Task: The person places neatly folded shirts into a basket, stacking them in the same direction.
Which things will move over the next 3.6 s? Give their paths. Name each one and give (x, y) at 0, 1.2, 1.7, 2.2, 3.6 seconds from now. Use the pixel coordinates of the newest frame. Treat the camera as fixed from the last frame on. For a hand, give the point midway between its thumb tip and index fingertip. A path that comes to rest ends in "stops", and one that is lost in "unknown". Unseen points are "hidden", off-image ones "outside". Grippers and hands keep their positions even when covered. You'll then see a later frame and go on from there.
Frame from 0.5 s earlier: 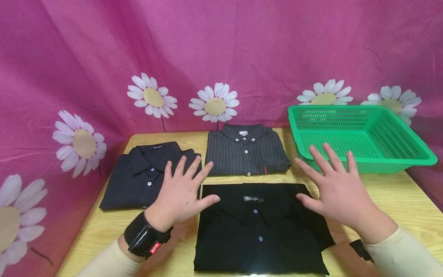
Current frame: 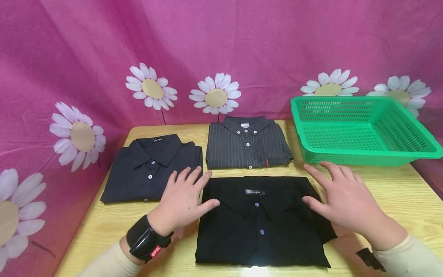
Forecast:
black folded shirt: (262, 222) (261, 223) (261, 224) (264, 220) (300, 167)
left hand: (218, 185) (218, 195) (227, 202) (231, 199) (253, 153)
right hand: (303, 181) (293, 210) (294, 215) (292, 199) (332, 151)

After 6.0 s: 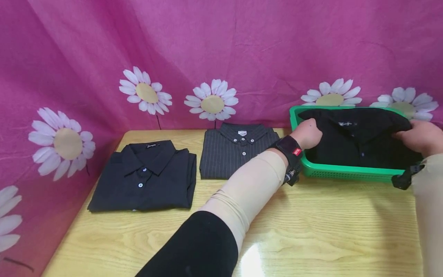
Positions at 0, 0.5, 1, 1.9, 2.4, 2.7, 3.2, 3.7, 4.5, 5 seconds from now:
black folded shirt: (359, 142) (353, 148) stops
grey pinstriped folded shirt: (239, 152) (239, 152) (239, 152) (239, 152) (239, 152) (239, 152) (239, 152) (225, 164) (227, 165) (224, 171)
left hand: (317, 128) (323, 131) (325, 126) (271, 135) (233, 143) (224, 144) (218, 142) (213, 143) (213, 144) (217, 144)

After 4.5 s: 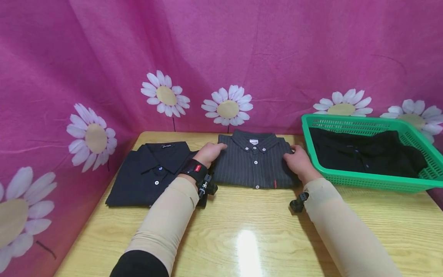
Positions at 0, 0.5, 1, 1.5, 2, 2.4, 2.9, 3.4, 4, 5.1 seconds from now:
grey pinstriped folded shirt: (255, 162) (253, 165) (252, 167) (250, 170) (264, 160) (283, 155) (312, 152) (340, 148) (366, 145) (382, 137)
left hand: (227, 147) (230, 147) (228, 147) (227, 148) (230, 140) (241, 137) (262, 136) (287, 131) (308, 130) (324, 127)
right hand: (288, 149) (284, 149) (280, 151) (277, 149) (294, 138) (314, 132) (344, 129) (373, 130) (398, 125) (422, 116)

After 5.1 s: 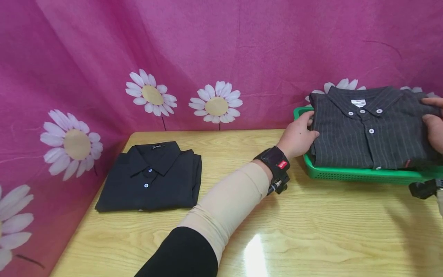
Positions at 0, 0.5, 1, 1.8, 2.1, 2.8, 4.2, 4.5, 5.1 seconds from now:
grey pinstriped folded shirt: (372, 132) (369, 134) (367, 138) (361, 143) (361, 143) (362, 144) (360, 148) stops
left hand: (315, 121) (317, 124) (318, 125) (320, 130) (320, 133) (324, 140) (278, 136) (256, 137) (222, 140)

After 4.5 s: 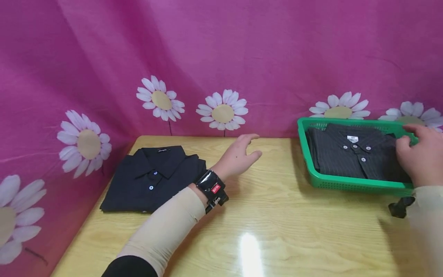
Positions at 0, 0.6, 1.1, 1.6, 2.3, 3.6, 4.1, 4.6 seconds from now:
dark navy folded shirt: (153, 182) (153, 182) (153, 182) (153, 182) (153, 182) (160, 186) (164, 188) (167, 186)
left hand: (261, 143) (228, 145) (191, 147) (156, 149) (135, 164) (136, 175) (138, 170) (138, 166)
right hand: (400, 130) (310, 133) (262, 149) (229, 163) (209, 171) (201, 177) (205, 182) (204, 178)

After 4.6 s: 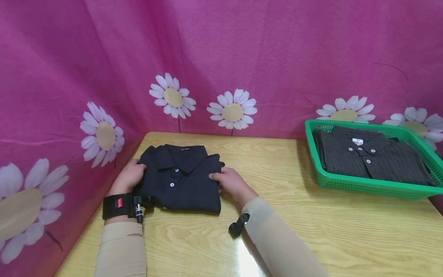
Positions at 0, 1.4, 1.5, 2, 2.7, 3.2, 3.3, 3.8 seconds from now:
dark navy folded shirt: (177, 181) (203, 168) (206, 168) (222, 167) (259, 167) (293, 166) (303, 165) (338, 159)
left hand: (149, 161) (172, 152) (174, 152) (186, 149) (218, 147) (248, 144) (255, 144) (283, 137)
right hand: (213, 174) (242, 157) (245, 156) (262, 154) (298, 156) (333, 156) (342, 155) (378, 148)

